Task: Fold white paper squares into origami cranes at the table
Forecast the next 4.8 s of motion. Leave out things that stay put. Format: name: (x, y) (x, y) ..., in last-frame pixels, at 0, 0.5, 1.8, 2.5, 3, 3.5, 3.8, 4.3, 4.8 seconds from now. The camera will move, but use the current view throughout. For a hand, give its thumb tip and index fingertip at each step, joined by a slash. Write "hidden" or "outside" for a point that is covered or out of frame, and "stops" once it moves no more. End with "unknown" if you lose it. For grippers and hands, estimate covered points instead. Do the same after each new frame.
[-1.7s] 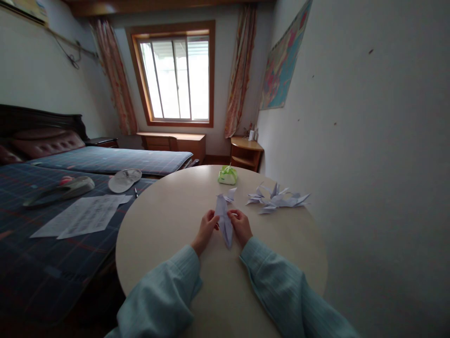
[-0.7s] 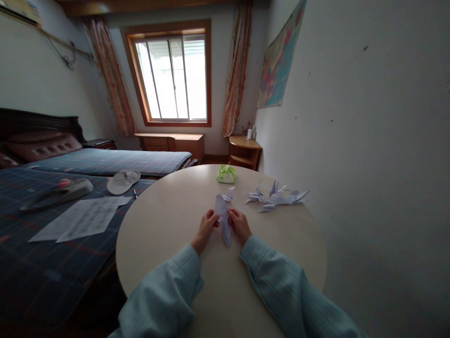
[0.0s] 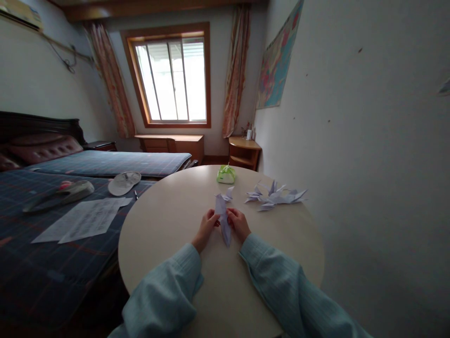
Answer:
white origami paper: (223, 219) (224, 219) (223, 218) (227, 215) (223, 217) (223, 227) (222, 233) (224, 234) (229, 236)
left hand: (221, 215)/(219, 215) (222, 213)/(220, 216) (217, 210)/(218, 211) (216, 211)/(214, 205) (216, 213)/(212, 204) (218, 218)/(221, 209) (220, 221)/(226, 211) (225, 223)/(228, 211) (229, 221)/(226, 210)

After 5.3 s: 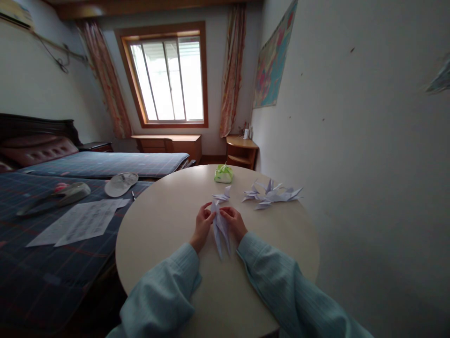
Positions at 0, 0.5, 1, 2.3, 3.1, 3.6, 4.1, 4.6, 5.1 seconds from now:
white origami paper: (220, 228) (219, 226) (220, 226) (222, 216) (221, 213) (222, 213) (220, 216) stops

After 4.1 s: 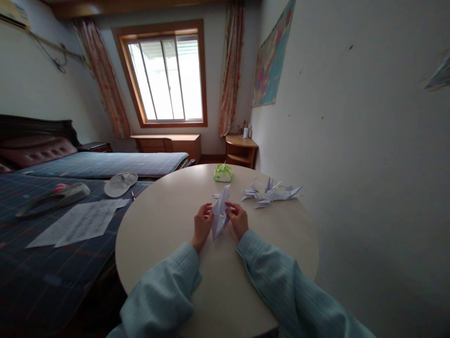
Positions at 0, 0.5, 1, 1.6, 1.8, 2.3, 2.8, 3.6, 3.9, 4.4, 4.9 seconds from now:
left hand: (213, 212)/(212, 205) (212, 212)/(211, 203) (211, 211)/(212, 205) (210, 210)/(210, 206) (216, 210)/(210, 207) (218, 214)/(211, 209) (214, 214)/(210, 211) (204, 210)/(203, 208) (203, 209)/(205, 207) stops

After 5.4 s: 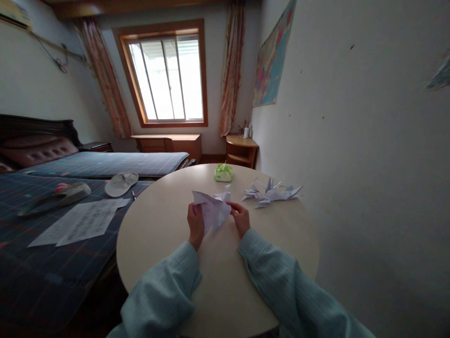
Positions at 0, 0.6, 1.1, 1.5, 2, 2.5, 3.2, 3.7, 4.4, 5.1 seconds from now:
white origami paper: (212, 209) (209, 206) (214, 203) (220, 200) (215, 201) (218, 203) (221, 199) (226, 201) (215, 199) (217, 201)
left hand: (199, 205)/(201, 206) (199, 203)/(201, 208) (205, 206)/(204, 206) (196, 201)/(201, 202) (214, 210)/(213, 209) (217, 213)/(216, 211) (220, 217)/(224, 217) (224, 221)/(225, 210) (219, 211)/(219, 204) (208, 211)/(206, 206)
right hand: (228, 207)/(226, 203) (230, 204)/(229, 205) (235, 200)/(234, 203) (235, 201)/(235, 204) (225, 208)/(225, 209) (230, 206)/(229, 206) (224, 207)/(232, 204) (231, 207)/(236, 202) (226, 211)/(231, 203) (236, 206)/(230, 208)

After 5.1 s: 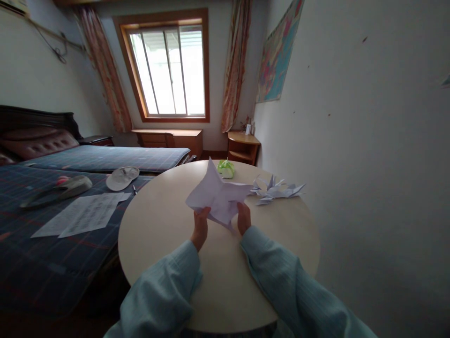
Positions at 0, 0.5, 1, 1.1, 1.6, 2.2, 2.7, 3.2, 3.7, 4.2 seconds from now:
white origami paper: (218, 197) (218, 200) (217, 200) (217, 200) (202, 192) (168, 195) (169, 197) (159, 201) stops
left hand: (209, 207)/(207, 203) (196, 206)/(197, 199) (188, 204)/(195, 198) (188, 204)/(195, 198) (174, 203)/(181, 197) (152, 206)/(148, 203) (169, 201)/(165, 189) (196, 210)/(194, 204) (207, 210)/(209, 203) (209, 212)/(214, 201)

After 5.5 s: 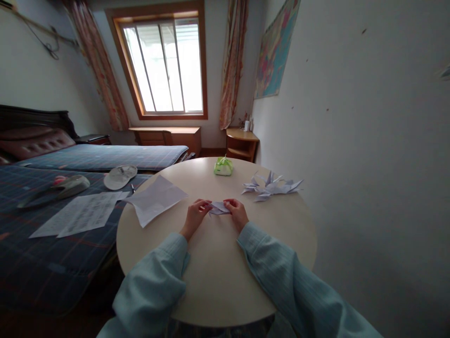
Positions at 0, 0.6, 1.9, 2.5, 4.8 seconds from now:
white paper crane: (219, 207) (219, 207) (217, 205) (219, 210) (208, 210)
right hand: (224, 203)/(224, 202) (229, 197)/(224, 204) (223, 200)/(220, 204) (224, 197)/(218, 206) (214, 211)/(211, 211)

